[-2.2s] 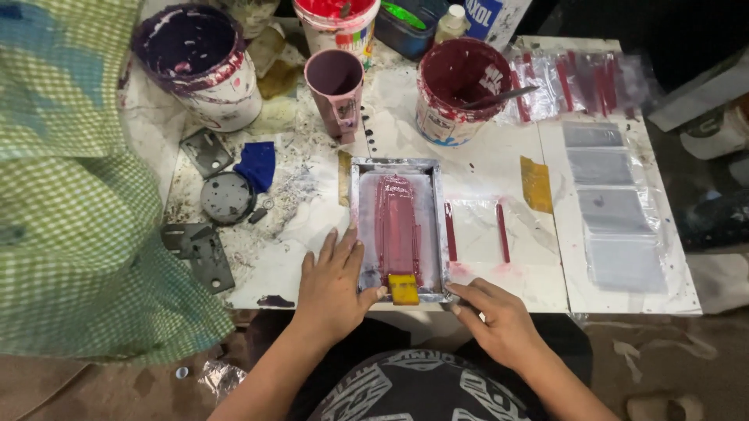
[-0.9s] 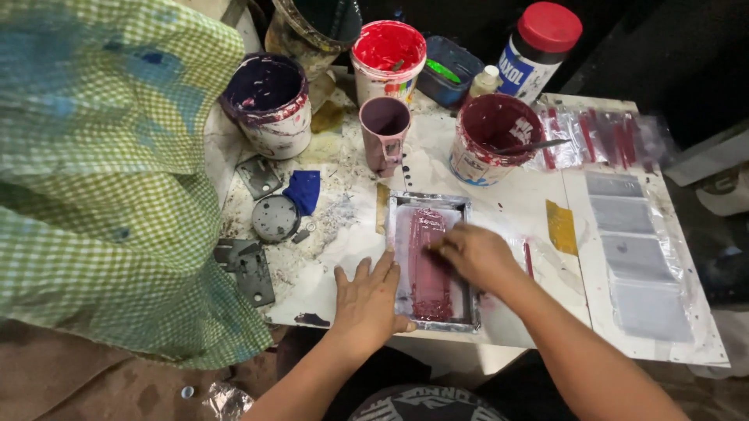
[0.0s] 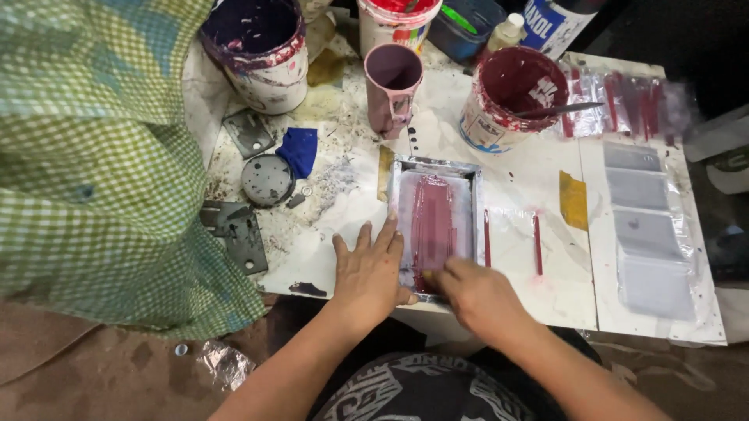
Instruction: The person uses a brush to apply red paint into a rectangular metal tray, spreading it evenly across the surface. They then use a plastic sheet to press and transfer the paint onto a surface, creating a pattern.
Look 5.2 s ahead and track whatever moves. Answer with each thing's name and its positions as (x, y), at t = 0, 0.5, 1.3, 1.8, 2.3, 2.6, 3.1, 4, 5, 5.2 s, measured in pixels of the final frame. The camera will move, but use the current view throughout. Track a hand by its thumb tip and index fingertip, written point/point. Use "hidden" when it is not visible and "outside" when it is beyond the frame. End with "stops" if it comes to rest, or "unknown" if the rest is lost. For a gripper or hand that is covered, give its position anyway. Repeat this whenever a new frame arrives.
yellow squeegee: (428, 277) (436, 180) (436, 230) (436, 266) (431, 186) (430, 283) (432, 179) hidden hidden (433, 182)
right hand: (445, 287)/(442, 286) (445, 184)/(445, 178) (445, 209)/(447, 204) (446, 272)/(443, 268) (438, 192)/(438, 189) (447, 294)/(435, 283) (440, 180)/(443, 176) (446, 226)/(448, 219) (444, 245)/(445, 240) (440, 184)/(440, 180)

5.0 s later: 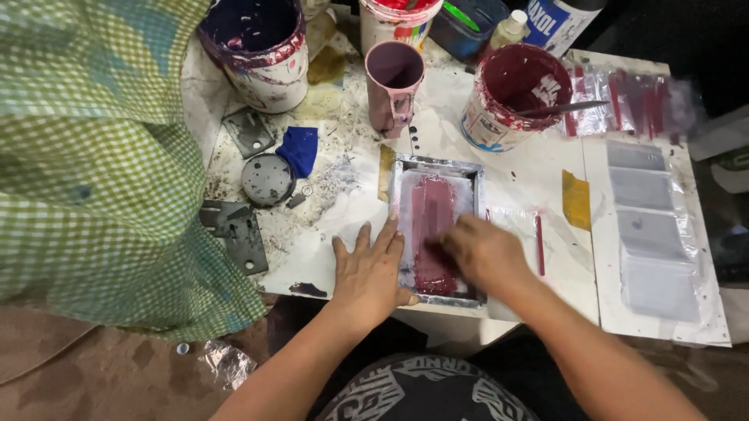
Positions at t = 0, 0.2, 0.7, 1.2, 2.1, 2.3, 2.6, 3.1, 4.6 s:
yellow squeegee: hidden (434, 181) (429, 255) (429, 264) (431, 281) (431, 281) (433, 287) (439, 286) (439, 286)
left hand: (414, 299)/(399, 238) (414, 298)/(398, 238) (412, 297)/(398, 238) (412, 298)/(398, 238) (412, 296)/(398, 236) (412, 298)/(397, 236) (412, 298)/(397, 238) (400, 271)/(395, 241) (402, 225)/(385, 229)
right hand: (445, 244)/(446, 239) (441, 183)/(441, 179) (438, 270)/(437, 270) (449, 253)/(448, 252) (438, 295)/(435, 290) (440, 299)/(438, 294) (433, 311)/(438, 289) (576, 264)/(577, 255) (579, 267)/(579, 257)

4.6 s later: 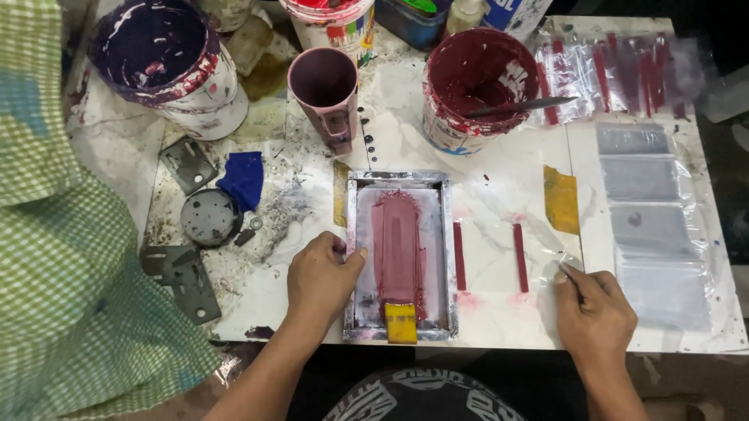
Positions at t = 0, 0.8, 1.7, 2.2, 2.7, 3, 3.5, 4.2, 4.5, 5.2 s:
metal screen-printing frame: (399, 255) (400, 256) (400, 256) (401, 256) (401, 256) (392, 256) (286, 249) (285, 246) (280, 239) (269, 220)
left hand: (360, 252)/(344, 256) (360, 252)/(343, 257) (359, 252)/(344, 259) (358, 252)/(345, 260) (357, 251)/(343, 260) (348, 250)/(342, 260) (237, 253)/(229, 257) (223, 243)/(221, 242) (210, 244)/(217, 237) (200, 218)/(208, 218)

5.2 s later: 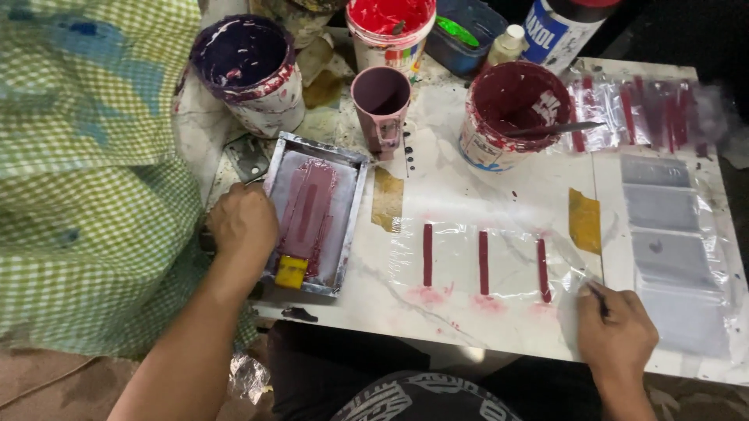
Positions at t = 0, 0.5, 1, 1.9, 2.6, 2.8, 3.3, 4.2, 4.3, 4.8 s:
clear plastic sheet with red stripes: (483, 262) (482, 263) (481, 261) (486, 260) (605, 229) (654, 206) (674, 114) (626, 114) stops
left hand: (252, 206)/(258, 208) (295, 198)/(272, 185) (399, 246)/(387, 249) (397, 250)/(393, 257) (513, 226)/(504, 218) (569, 206)/(579, 208) (618, 130)/(601, 122) (625, 200)/(619, 162) (606, 221)/(602, 190) (480, 287)/(477, 272)
right hand: (590, 294)/(594, 282) (600, 300)/(600, 285) (598, 280)/(607, 270) (609, 276)/(610, 280) outside outside outside outside (732, 265)/(742, 246) (709, 320)/(718, 317)

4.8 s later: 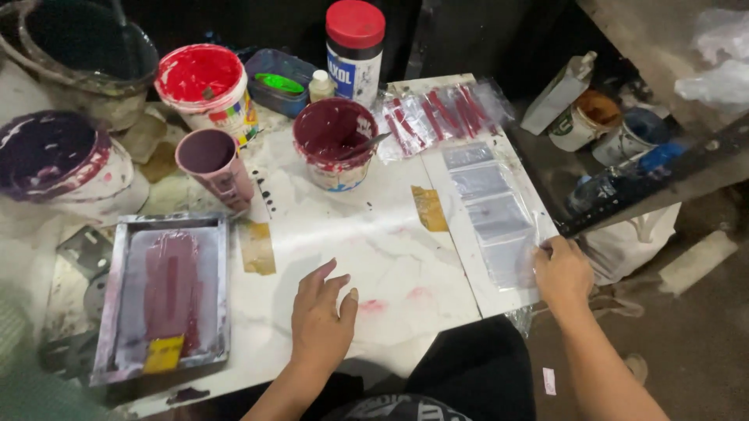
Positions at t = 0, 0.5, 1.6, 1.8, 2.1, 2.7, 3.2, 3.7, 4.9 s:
blank clear plastic sheet: hidden (503, 225) (510, 230) (509, 232) (508, 231) (515, 211) (520, 219) (520, 229) (481, 226)
left hand: (351, 294)/(349, 281) (336, 303)/(340, 289) (375, 295)/(376, 283) (374, 296)/(375, 283) (376, 294)/(376, 283) (468, 265)/(460, 245) (478, 185)/(498, 195) (504, 182)/(496, 185) (409, 174)/(399, 170)
right hand: (541, 253)/(546, 249) (562, 235)/(562, 237) (553, 226)/(554, 221) (550, 235)/(550, 234) (557, 221)/(560, 222) (558, 178)/(557, 161) (556, 218)/(563, 190) (550, 241)/(553, 224) (561, 264)/(563, 251)

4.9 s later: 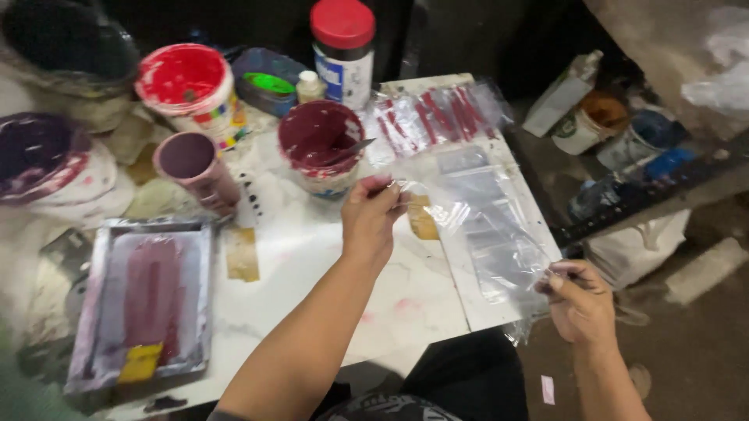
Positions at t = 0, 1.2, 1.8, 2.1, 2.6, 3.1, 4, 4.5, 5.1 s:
blank clear plastic sheet: (470, 240) (398, 261) (346, 287) (343, 288) (344, 293) (333, 302) (353, 288) (338, 290) (348, 288)
left hand: (396, 186)/(386, 182) (340, 231)/(335, 231) (280, 284)/(281, 275) (273, 287)/(270, 273) (272, 295)/(267, 285) (261, 314)/(261, 298) (253, 329)/(253, 300) (250, 328)/(249, 302) (256, 326)/(242, 290)
right hand: (554, 280)/(556, 268) (464, 291)/(457, 265) (393, 303)/(386, 272) (397, 297)/(390, 266) (362, 373)/(345, 328) (418, 304)/(401, 265) (441, 295)/(447, 276) (409, 304)/(406, 283) (431, 251)/(434, 255)

